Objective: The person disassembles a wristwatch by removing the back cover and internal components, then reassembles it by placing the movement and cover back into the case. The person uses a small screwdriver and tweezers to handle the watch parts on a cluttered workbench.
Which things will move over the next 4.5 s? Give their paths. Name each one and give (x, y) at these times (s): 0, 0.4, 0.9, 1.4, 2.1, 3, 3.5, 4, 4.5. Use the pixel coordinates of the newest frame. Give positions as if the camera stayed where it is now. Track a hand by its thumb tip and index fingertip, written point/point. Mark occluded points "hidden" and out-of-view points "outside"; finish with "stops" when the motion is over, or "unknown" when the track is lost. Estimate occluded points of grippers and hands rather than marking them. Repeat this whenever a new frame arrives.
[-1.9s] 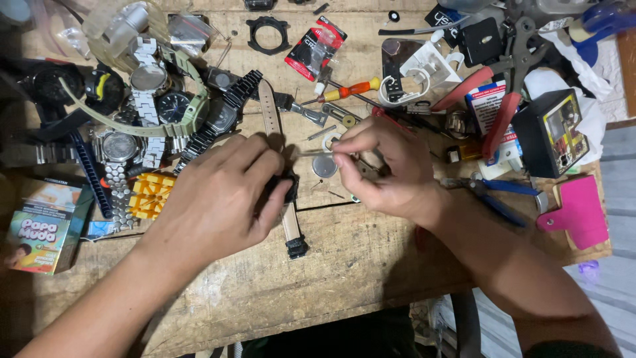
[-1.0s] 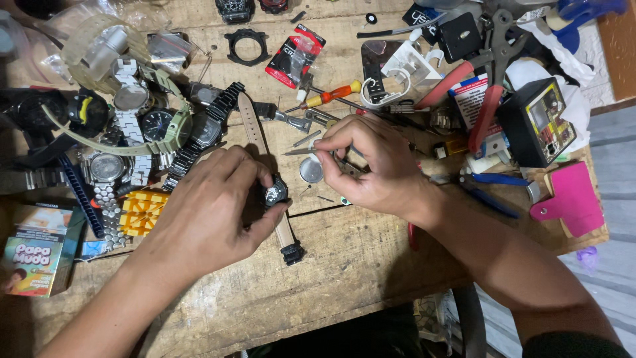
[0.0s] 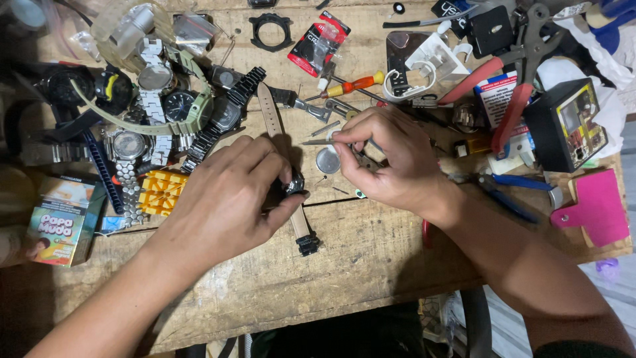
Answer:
black watch case with tan-lined leather strap: (290, 184) (288, 184) (294, 178) (312, 162) (266, 143) stops
round watch movement with black dial: (294, 185) (287, 183) (287, 183) (287, 183) (287, 183) (297, 154) (315, 173) (315, 172) (313, 161)
metal tweezers: (342, 145) (337, 150) (334, 144) hidden hidden (365, 156) (380, 166) (382, 167) (376, 163)
left hand: (303, 199)/(278, 182) (299, 213)/(278, 168) (298, 199)/(293, 131) (284, 185)/(318, 140) (268, 148)/(253, 99) (297, 179)/(309, 148) (295, 180)/(326, 165) (296, 178)/(327, 166) (302, 177)/(322, 144)
right hand: (336, 145)/(345, 139) (335, 155)/(341, 148) (329, 150)/(332, 138) (318, 174)/(325, 165) (323, 185)/(318, 166) (337, 152)/(339, 139) (336, 159)/(339, 157) stops

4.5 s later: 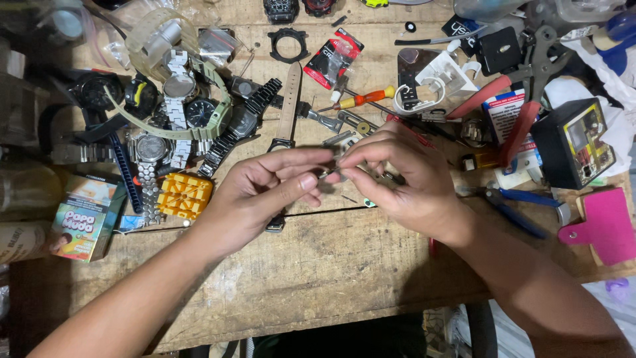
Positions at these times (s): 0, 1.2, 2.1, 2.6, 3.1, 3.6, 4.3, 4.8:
left hand: (314, 186)/(335, 155) (317, 193)/(320, 142) (319, 198)/(324, 148) (321, 198)/(327, 146) (319, 194)/(323, 143) (320, 198)/(317, 136) (324, 202)/(323, 155) (320, 197)/(320, 153)
right hand: (345, 170)/(347, 165) (337, 175)/(353, 153) (341, 185)/(368, 173) (342, 185)/(354, 169) (337, 173)/(342, 171) (340, 175)/(343, 170) (342, 178)/(351, 175) (343, 173)/(345, 168)

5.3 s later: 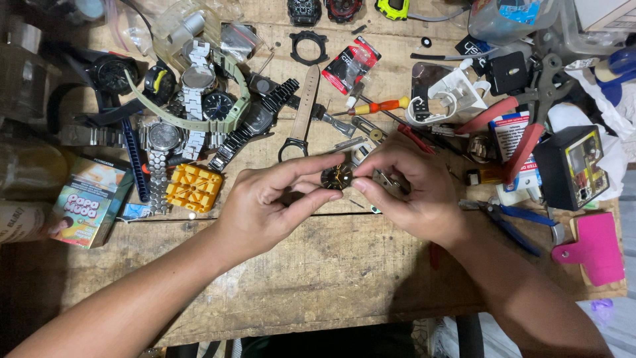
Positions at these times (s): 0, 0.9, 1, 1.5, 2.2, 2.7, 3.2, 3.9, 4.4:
metal tweezers: (393, 183) (394, 184) (394, 184) (394, 185) (394, 183) (394, 145) stops
right hand: (356, 181)/(360, 175) (360, 181)/(365, 185) (359, 180)/(363, 182) (355, 185)/(361, 174) (356, 184)/(360, 178) (376, 174)/(366, 194) (365, 183)/(363, 193) (365, 188)/(366, 195) (365, 186)/(364, 179)

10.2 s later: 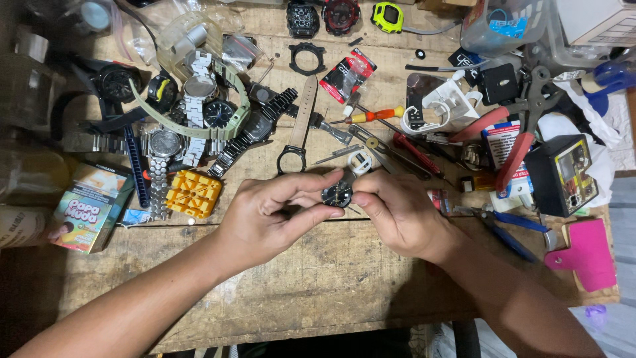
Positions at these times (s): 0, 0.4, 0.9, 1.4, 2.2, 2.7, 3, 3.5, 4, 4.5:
round watch movement with black dial: (337, 193) (337, 186) (346, 175) (345, 181) (329, 193) stops
thin metal pin tool: (333, 157) (333, 157) (333, 157) (333, 157) (333, 157) (333, 157) (325, 166) (331, 175) (326, 198) (313, 170)
left hand: (336, 221)/(338, 177) (336, 214)/(339, 169) (331, 192)/(335, 160) (327, 192)/(333, 164) (327, 198)/(325, 169) (312, 179)/(313, 163) (315, 182)/(316, 170) (325, 182)/(324, 170) (340, 208)/(344, 191) (327, 184)/(326, 180)
right hand: (359, 198)/(359, 198) (361, 191)/(362, 181) (365, 179)/(368, 172) (360, 177)/(366, 183) (351, 186)/(351, 178) (357, 171)/(351, 165) (334, 170)/(330, 158) (339, 176)/(341, 168) (335, 194)/(337, 183) (350, 203)/(348, 177)

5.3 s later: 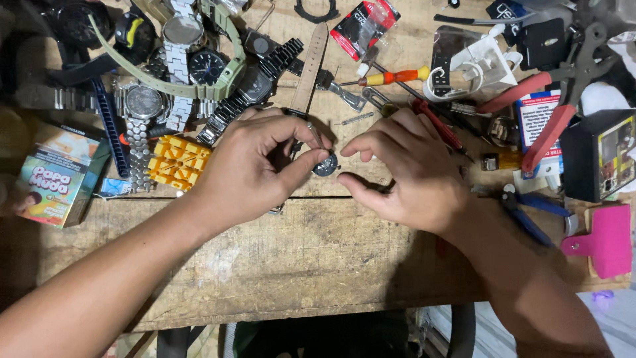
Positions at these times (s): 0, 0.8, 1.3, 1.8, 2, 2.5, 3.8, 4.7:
black watch case with tan-lined leather strap: (293, 125) (293, 125) (293, 125) (293, 125) (293, 125) (295, 123) (302, 130) (328, 141)
round watch movement with black dial: (325, 163) (327, 164) (328, 165) (324, 164) (323, 163) (322, 163) hidden (330, 141)
thin metal pin tool: (314, 133) (328, 143) (331, 145) (329, 147) (311, 125) hidden hidden hidden
left hand: (327, 156)/(327, 152) (332, 160)/(329, 153) (332, 159)/(330, 158) (329, 159)/(331, 158) (323, 144)/(325, 138) (318, 136)/(314, 107) (312, 152)/(304, 127) (306, 148)/(337, 119)
right hand: (338, 181)/(350, 154) (335, 176)/(352, 162) (337, 169)/(352, 162) (359, 169)/(363, 165) (356, 176)/(359, 153) (319, 178)/(330, 151) (346, 158)/(349, 149) (335, 162)/(338, 154)

